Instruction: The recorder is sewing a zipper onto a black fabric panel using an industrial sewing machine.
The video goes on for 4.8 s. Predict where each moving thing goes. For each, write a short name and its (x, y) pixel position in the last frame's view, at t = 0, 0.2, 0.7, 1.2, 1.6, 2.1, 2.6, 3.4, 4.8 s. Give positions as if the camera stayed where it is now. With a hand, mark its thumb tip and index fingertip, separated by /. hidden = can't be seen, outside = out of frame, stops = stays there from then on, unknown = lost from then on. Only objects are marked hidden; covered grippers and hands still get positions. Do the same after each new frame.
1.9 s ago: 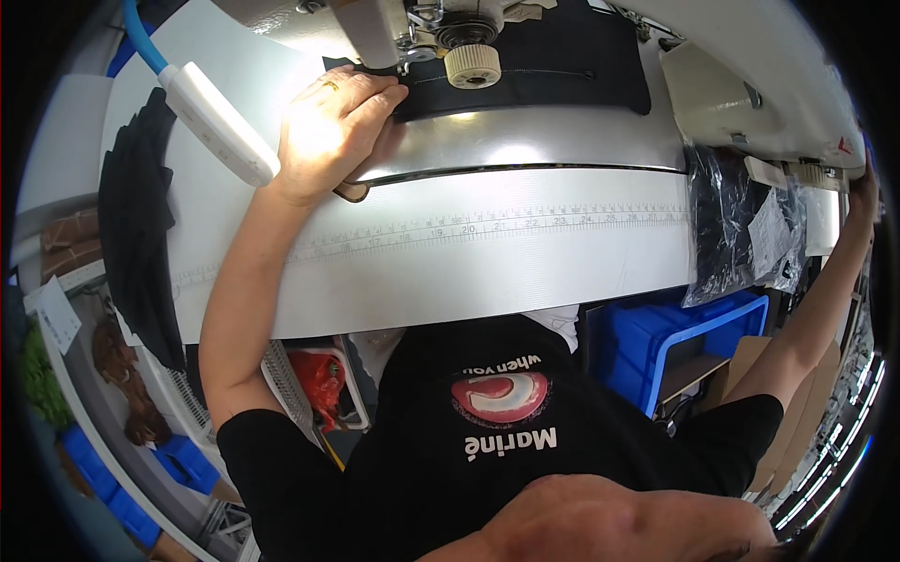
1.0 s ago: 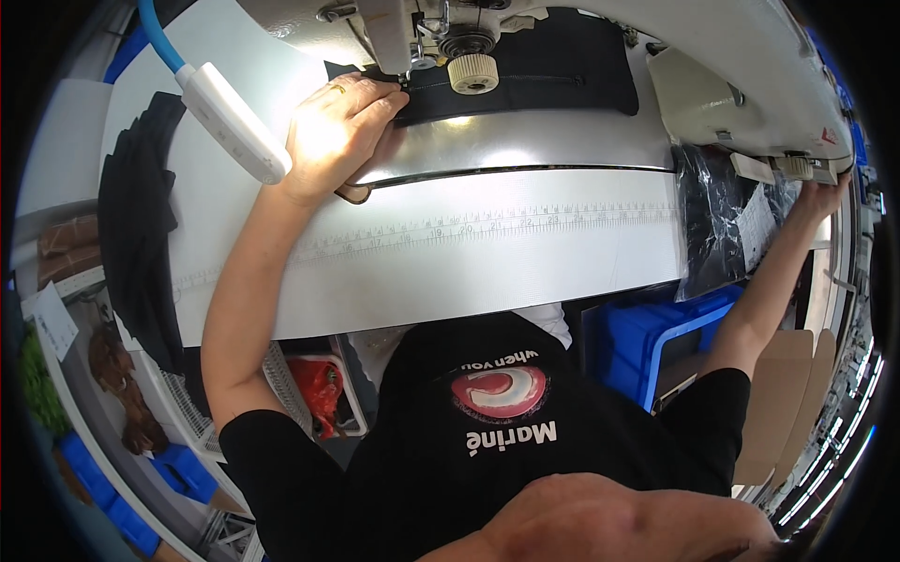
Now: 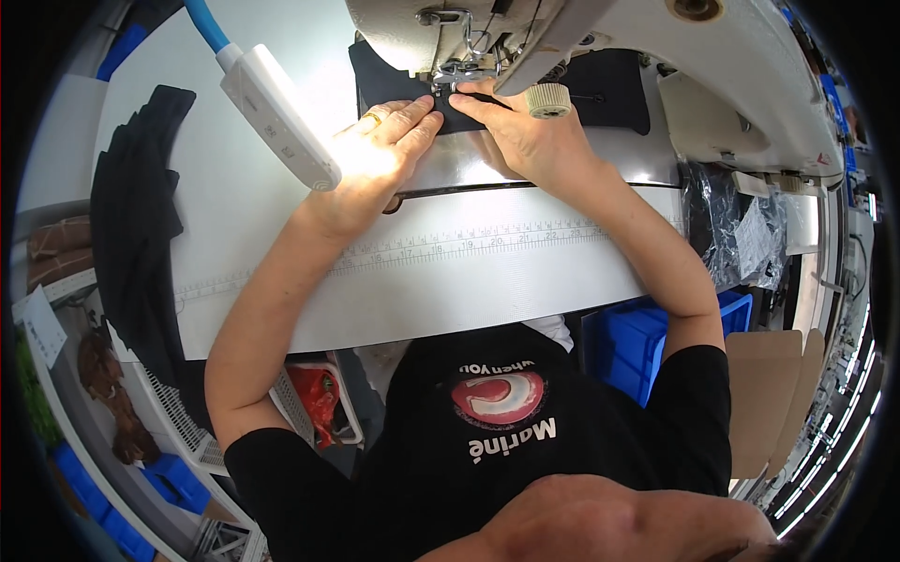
black fabric panel with zipper: (513, 91) (509, 95) (570, 80) (499, 94) (518, 165) (508, 202) stops
left hand: (410, 153)/(434, 109) (412, 146)/(434, 107) (412, 123)/(432, 100) (397, 117)/(410, 89) (442, 162)/(428, 116) (452, 186)/(452, 116) (447, 170)/(442, 116) stops
right hand: (481, 126)/(460, 104) (481, 125)/(460, 103) (474, 121)/(464, 102) (620, 131)/(598, 109) (502, 263)/(493, 233) (544, 252)/(542, 204) (483, 130)/(469, 102) (847, 140)/(837, 137) (844, 167)/(832, 152)

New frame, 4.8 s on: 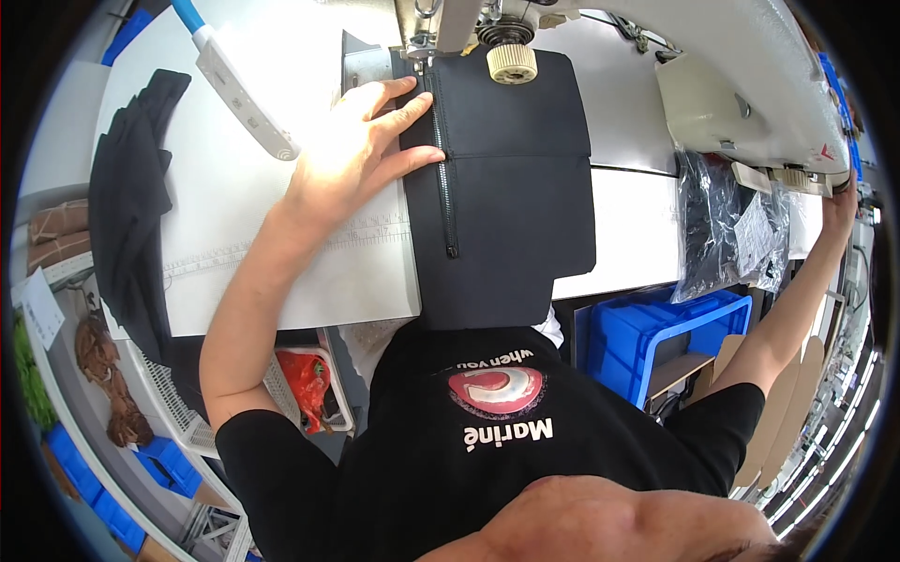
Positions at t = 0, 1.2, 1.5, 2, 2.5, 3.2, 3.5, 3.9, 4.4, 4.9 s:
black fabric panel with zipper: (498, 185) (501, 193) (500, 188) (495, 185) (500, 173) (504, 155) (504, 172) (494, 186) (494, 212) (491, 189)
left hand: (430, 157)/(430, 95) (432, 159)/(435, 96) (434, 152)/(437, 91) (427, 156)/(417, 107) (426, 306)/(434, 222) (469, 220)/(448, 211) (443, 266)/(460, 234) (424, 283)/(455, 245) stops
right hand: (850, 172)/(839, 156) (450, 163)/(466, 68) (451, 155)/(461, 71) (475, 107)/(455, 72) (530, 307)/(500, 273) (509, 299)/(513, 241) (510, 308)/(514, 267) (484, 153)/(454, 116) (484, 199)/(454, 176) (485, 173)/(461, 142)

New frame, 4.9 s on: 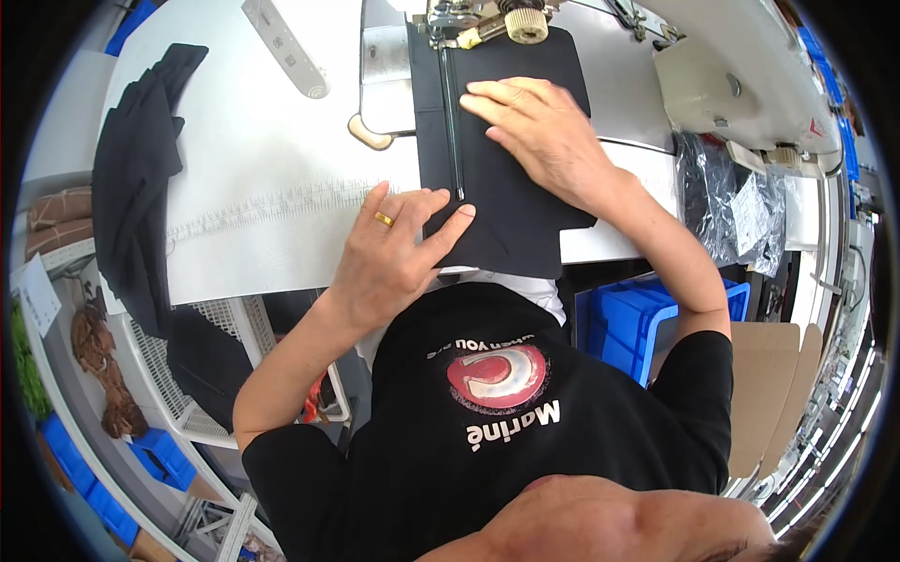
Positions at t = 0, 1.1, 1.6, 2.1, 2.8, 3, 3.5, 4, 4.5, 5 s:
black fabric panel with zipper: (499, 157) (508, 144) (508, 138) (502, 109) (495, 73) (496, 62) (481, 86) (487, 57) (490, 74) (493, 75)
left hand: (428, 248)/(465, 214) (430, 118)/(424, 100) (430, 117)/(429, 98) (431, 120)/(438, 88) (430, 114)/(441, 76) (427, 112)/(439, 77) (433, 101)/(443, 72) (434, 109)/(442, 79) (430, 91)/(444, 61) (424, 88)/(435, 65)
right hand: (493, 143)/(472, 112) (501, 238)/(460, 208) (504, 230)/(461, 204) (494, 199)/(455, 169) (483, 143)/(455, 116) (486, 135)/(461, 103) (510, 58)/(496, 67) (467, 107)/(458, 81) (493, 143)/(483, 121) unknown

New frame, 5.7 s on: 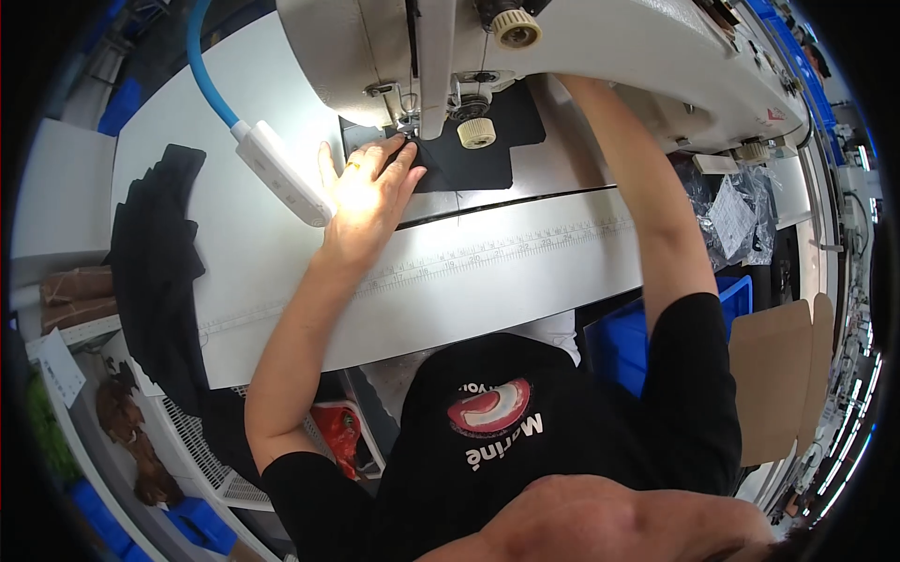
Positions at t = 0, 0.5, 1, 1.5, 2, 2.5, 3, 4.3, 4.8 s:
black fabric panel with zipper: (471, 152) (499, 177) (497, 210) (474, 182) (485, 182) (481, 202) (476, 200) (488, 180) (486, 179)
left hand: (413, 171)/(413, 144) (404, 163)/(384, 158) (426, 171)/(416, 173) (418, 194)/(411, 190) (275, 187)/(273, 168) (433, 205)/(417, 160) (435, 203)/(419, 160) (429, 188)/(419, 150) (429, 189)/(422, 148)
right hand: (505, 63)/(506, 49) (603, 174)/(613, 173) (441, 173)/(426, 159) (468, 148)/(478, 147) (525, 156)/(527, 100) (459, 172)/(435, 143) (473, 167)/(433, 149) (812, 84)/(803, 81) (822, 130)/(807, 119)

